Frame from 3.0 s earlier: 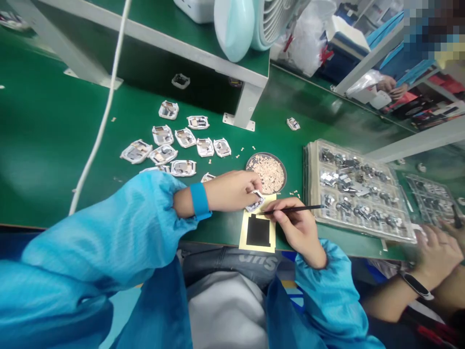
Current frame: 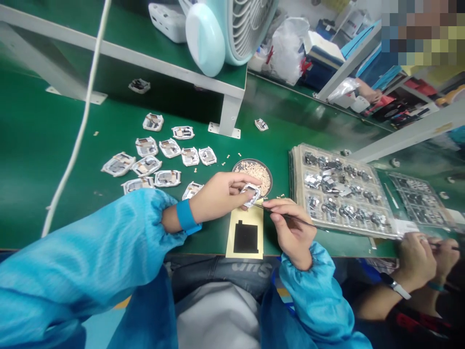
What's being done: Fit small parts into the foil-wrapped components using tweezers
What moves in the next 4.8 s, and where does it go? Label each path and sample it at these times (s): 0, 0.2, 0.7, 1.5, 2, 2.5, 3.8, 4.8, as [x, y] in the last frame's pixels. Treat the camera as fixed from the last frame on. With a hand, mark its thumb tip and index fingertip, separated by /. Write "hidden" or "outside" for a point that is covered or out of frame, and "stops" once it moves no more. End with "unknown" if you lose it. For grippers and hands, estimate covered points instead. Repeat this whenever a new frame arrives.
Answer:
black tweezers: [292, 217] [290, 218] [389, 204] [332, 153] [273, 174] [283, 176] [318, 154] [357, 149]
white plastic casing: [251, 195] [250, 194] [239, 177] [241, 183] [237, 176] [231, 179] [272, 180] [279, 168]
small dark circuit board: hidden hidden hidden hidden [257, 181] [265, 172] [299, 174] [291, 165]
left hand: [258, 197]/[262, 186] [259, 192]/[260, 182] [254, 179]/[247, 168] [257, 181]/[249, 179] [251, 176]/[247, 172] [249, 176]/[244, 179] [302, 188]/[290, 169] [300, 174]/[295, 160]
right hand: [273, 213]/[273, 213] [275, 216]/[276, 217] [354, 195]/[339, 199] [318, 154]/[315, 150] [265, 175]/[262, 173] [271, 173]/[271, 172] [307, 163]/[302, 166] [338, 151]/[333, 154]

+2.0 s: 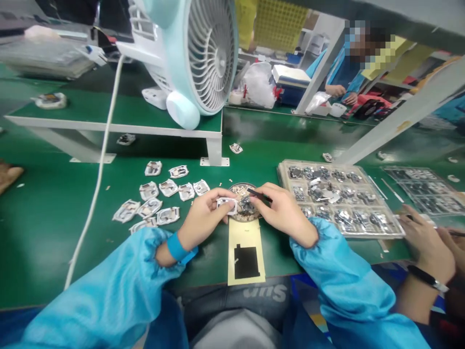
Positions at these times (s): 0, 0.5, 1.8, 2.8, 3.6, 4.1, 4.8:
black tweezers: [260, 196] [268, 196] [290, 174] [322, 163] [269, 199] [268, 194] [263, 196]
white plastic casing: [227, 205] [222, 207] [258, 202] [265, 189] [234, 201] [238, 199] [243, 197]
small dark circuit board: [246, 205] [251, 196] [279, 193] [274, 184] [248, 211] [249, 204] [244, 199]
left hand: [238, 202]/[236, 198] [237, 202]/[235, 205] [284, 206]/[273, 188] [283, 192]/[277, 179] [235, 189]/[238, 191] [236, 199]/[242, 189] [245, 212]/[245, 186]
right hand: [252, 198]/[250, 196] [256, 196]/[257, 195] [282, 183]/[280, 186] [306, 168]/[305, 170] [250, 208]/[255, 211] [253, 199]/[257, 204] [249, 198]/[257, 209]

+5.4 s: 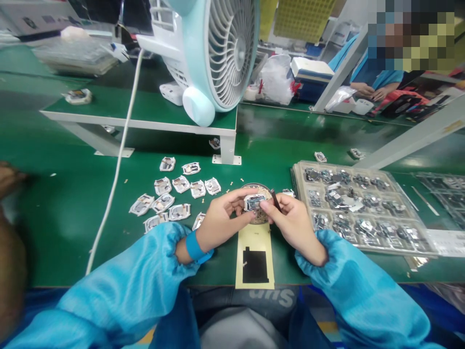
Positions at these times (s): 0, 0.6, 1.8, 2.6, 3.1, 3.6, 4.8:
black tweezers: [275, 200] [276, 200] [278, 202] [274, 206] [276, 209] [281, 218] hidden
left hand: [257, 213]/[260, 192] [254, 211]/[258, 190] [259, 214]/[259, 194] [255, 209]/[258, 202] [252, 205]/[258, 197] [250, 211]/[261, 205] [251, 207]/[252, 207]
right hand: [260, 202]/[269, 213] [261, 201]/[270, 214] [260, 205]/[266, 198] [255, 209]/[258, 210] [257, 211]/[256, 204] [263, 216]/[262, 213] [263, 208]/[263, 209]

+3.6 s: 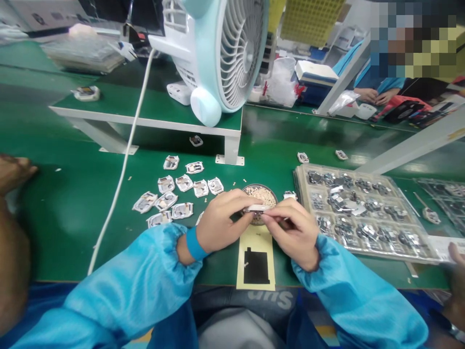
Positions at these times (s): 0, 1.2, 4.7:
black tweezers: [285, 219] hidden [273, 200]
white plastic casing: [257, 208] [254, 209] [240, 194]
small dark circuit board: hidden [256, 212] [256, 201]
left hand: [253, 211]/[264, 205] [254, 207]/[255, 208] unknown
right hand: [266, 217]/[266, 214] [266, 209]/[267, 210] [264, 197]/[261, 190]

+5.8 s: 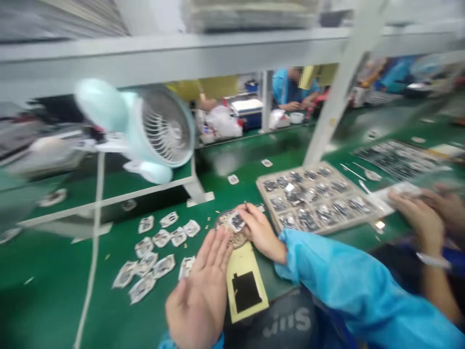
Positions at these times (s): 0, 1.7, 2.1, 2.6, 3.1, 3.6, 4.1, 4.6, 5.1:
black tweezers: [247, 209] [238, 224] [235, 224] [242, 213] [245, 223] [252, 242] [256, 245] [254, 261] [255, 261]
white plastic casing: [237, 222] [137, 211] stops
white plastic casing: hidden hidden [203, 218] [202, 213] [204, 218] [213, 233] [226, 264] stops
left hand: [180, 265]/[212, 229] [166, 207]/[158, 204] [204, 220]/[209, 204] [204, 218]/[201, 202] [205, 221]/[204, 210] [220, 236]/[217, 225] [228, 262]/[228, 254] [230, 259]/[228, 252] [229, 257]/[229, 252]
right hand: [236, 207]/[235, 210] [229, 230]/[226, 235] [224, 225]/[229, 234] [227, 225]/[231, 224] [228, 231]/[227, 230] [238, 260]/[240, 259] [242, 257]/[241, 256] [241, 263]/[234, 262] [242, 263]/[235, 261]

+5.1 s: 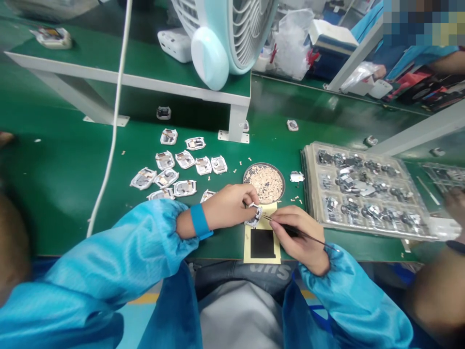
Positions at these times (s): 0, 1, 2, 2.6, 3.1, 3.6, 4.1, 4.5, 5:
black tweezers: [294, 231] [303, 220] [305, 173] [298, 162] [288, 179] [306, 163] [288, 177] stops
white plastic casing: [254, 215] [262, 203] [257, 191] [257, 195] [246, 207] [252, 182] [255, 176] [258, 178] [261, 177]
small dark circuit board: hidden hidden [298, 177] [285, 177] [267, 193] [278, 170] [262, 184] [259, 180] [262, 178]
left hand: [257, 212]/[257, 206] [264, 206]/[264, 194] [270, 191]/[263, 184] [272, 194]/[267, 190] [267, 193]/[262, 203] [257, 178]/[264, 175] [254, 177]/[265, 165] [254, 191]/[268, 164] [261, 188]/[267, 166]
right hand: [274, 224]/[273, 222] [283, 216]/[286, 217] [305, 178]/[299, 177] [283, 172]/[279, 170] [272, 192]/[260, 180] [284, 170]/[282, 168] [268, 182]/[270, 189] stops

